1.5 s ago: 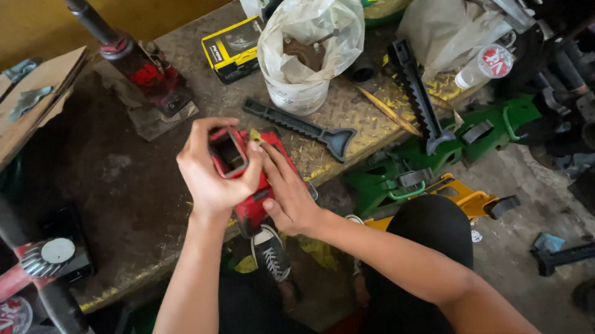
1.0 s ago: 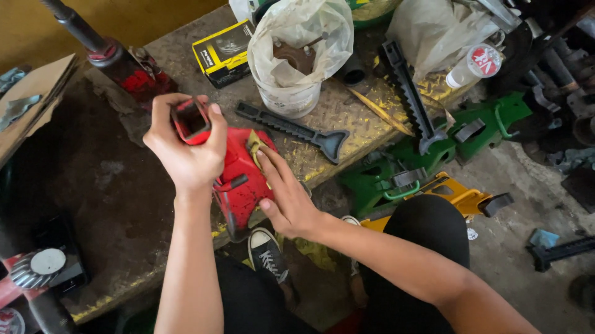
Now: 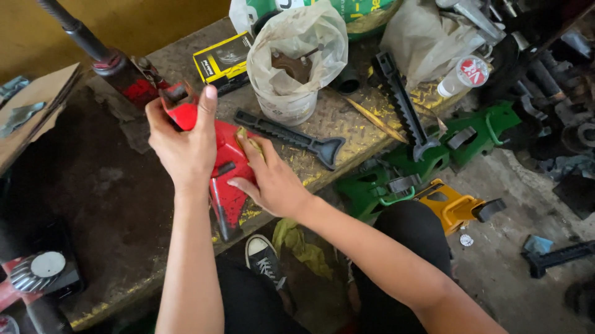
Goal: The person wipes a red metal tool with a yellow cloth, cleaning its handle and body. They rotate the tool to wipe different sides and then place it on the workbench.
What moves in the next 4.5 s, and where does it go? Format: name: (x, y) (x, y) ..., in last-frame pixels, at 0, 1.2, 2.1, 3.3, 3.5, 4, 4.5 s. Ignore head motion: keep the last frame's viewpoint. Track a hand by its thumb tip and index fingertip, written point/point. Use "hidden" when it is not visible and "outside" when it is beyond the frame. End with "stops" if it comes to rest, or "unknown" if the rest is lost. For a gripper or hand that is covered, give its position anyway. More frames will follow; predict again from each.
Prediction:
yellow wiping cloth: (246, 142) (234, 132) (196, 86) (219, 120) (237, 146) (275, 171) (273, 152)
left hand: (210, 92)/(180, 96) (193, 98)/(177, 95) (191, 104)/(182, 97) (170, 130)/(182, 104) (194, 133)/(165, 94) (219, 104)/(161, 94) (210, 101)/(177, 102)
right hand: (232, 184)/(242, 133) (236, 173)/(221, 151) (218, 145)/(201, 115) (233, 137)/(217, 95) (243, 190)/(244, 135) (281, 205)/(284, 163) (273, 172)/(269, 151)

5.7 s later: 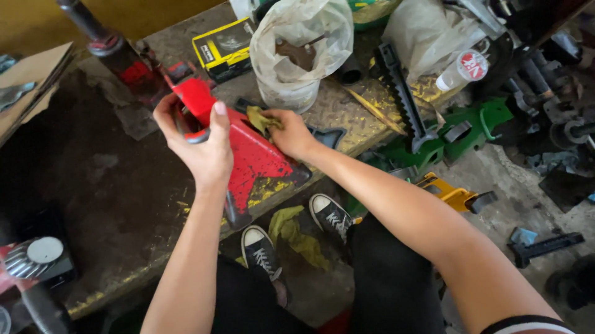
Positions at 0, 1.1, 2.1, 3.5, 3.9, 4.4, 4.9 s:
red metal jack stand: (232, 147) (232, 136) (231, 131) (221, 144) (219, 132) (216, 138) (216, 138)
yellow wiping cloth: (262, 121) (267, 131) (251, 179) (238, 128) (247, 113) (220, 86) (188, 56)
left hand: (219, 104)/(180, 94) (212, 94)/(182, 89) (216, 86)/(181, 82) (218, 97)/(183, 93) (224, 100)/(183, 89) (225, 104)/(174, 91) (228, 109)/(166, 92)
right hand: (268, 125)/(261, 114) (273, 135)/(264, 127) (240, 231)/(218, 203) (245, 139)/(236, 101) (247, 124)/(242, 95) (225, 104)/(211, 88) (181, 34)/(171, 63)

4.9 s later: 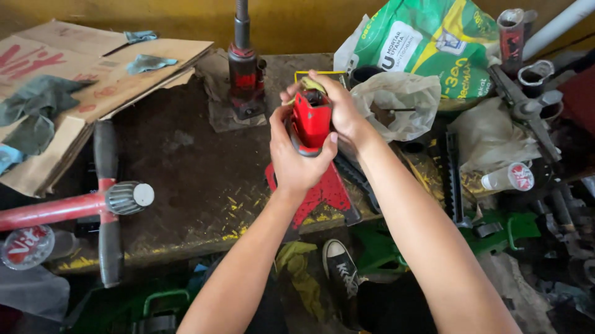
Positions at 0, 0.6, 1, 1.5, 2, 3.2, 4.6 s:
red metal jack stand: (311, 153) (312, 162) (318, 171) (315, 171) (329, 166) (340, 167) (342, 164)
yellow wiping cloth: (312, 85) (296, 90) (306, 79) (308, 111) (291, 101) (266, 98) (281, 121)
left hand: (333, 135)/(290, 105) (334, 142)/(269, 98) (337, 147)/(270, 104) (331, 136)/(321, 120) (292, 120)/(299, 115) (279, 102)/(275, 90) (290, 118)/(290, 109)
right hand: (318, 70)/(296, 86) (301, 70)/(291, 74) (277, 109)/(275, 87) (342, 148)/(343, 138) (329, 140)/(326, 149) (325, 153)/(320, 153) (324, 153)/(323, 154)

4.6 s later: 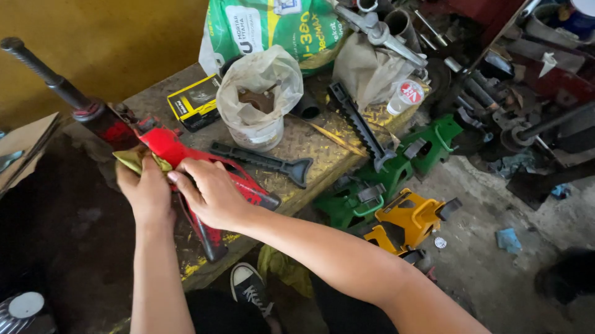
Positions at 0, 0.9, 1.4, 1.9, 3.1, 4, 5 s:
yellow wiping cloth: (139, 161) (144, 162) (135, 162) (162, 151) hidden (147, 138) (154, 171)
left hand: (147, 154)/(142, 145) (152, 150)/(150, 144) (130, 155)/(125, 149) (129, 121)/(145, 113) (153, 93)/(167, 114) (134, 124)/(160, 127) (163, 178)/(175, 171)
right hand: (172, 178)/(178, 177) (174, 178)/(179, 176) (178, 172)/(181, 174) (182, 174)/(184, 176) (183, 191)/(185, 184) (177, 189)/(184, 184) (181, 185)/(184, 175)

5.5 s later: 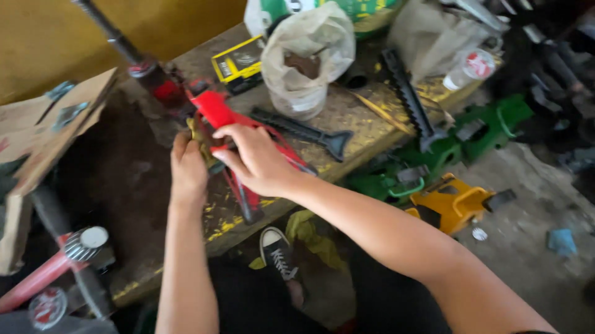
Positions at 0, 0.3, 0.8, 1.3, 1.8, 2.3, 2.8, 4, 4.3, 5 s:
red metal jack stand: (240, 144) (239, 144) (233, 142) (237, 142) (236, 145) (225, 137) (227, 145) (220, 152) (219, 150) (224, 150)
yellow wiping cloth: (198, 135) (201, 144) (200, 138) (210, 138) (205, 129) (200, 118) (205, 129) (215, 114) (230, 138) (274, 181)
left hand: (196, 140)/(204, 134) (214, 145)/(201, 131) (162, 147)/(177, 113) (142, 154)/(181, 107) (151, 150)/(175, 117) (199, 132)/(176, 116) (174, 136)/(185, 118) (202, 143)/(192, 129) (194, 135)/(177, 122) (226, 134)/(179, 100)
right hand: (217, 155)/(218, 135) (213, 154)/(215, 131) (217, 176)/(203, 135) (222, 160)/(214, 132) (227, 158)/(225, 137) (216, 137)/(214, 109) (209, 144)/(208, 125) (230, 132)/(223, 106) (240, 143)/(232, 115) (302, 189)/(272, 173)

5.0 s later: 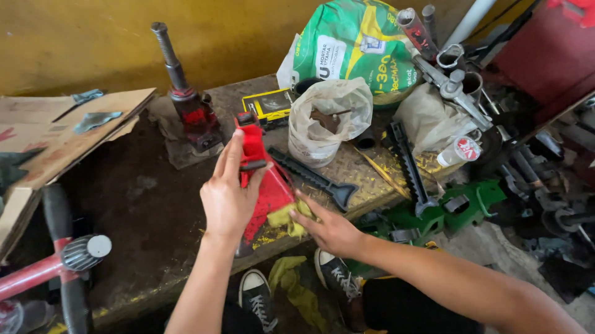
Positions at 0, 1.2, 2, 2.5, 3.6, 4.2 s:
yellow wiping cloth: (290, 218) hidden hidden (282, 181) (269, 163) (278, 159)
left hand: (266, 167)/(235, 130) (269, 162)/(228, 117) (273, 170)/(225, 125) (230, 147)/(230, 138) stops
right hand: (314, 231)/(292, 210) (252, 228)/(232, 206) (261, 216)/(253, 205) (289, 182)/(282, 170) (275, 162)/(268, 149) (277, 159)/(274, 149)

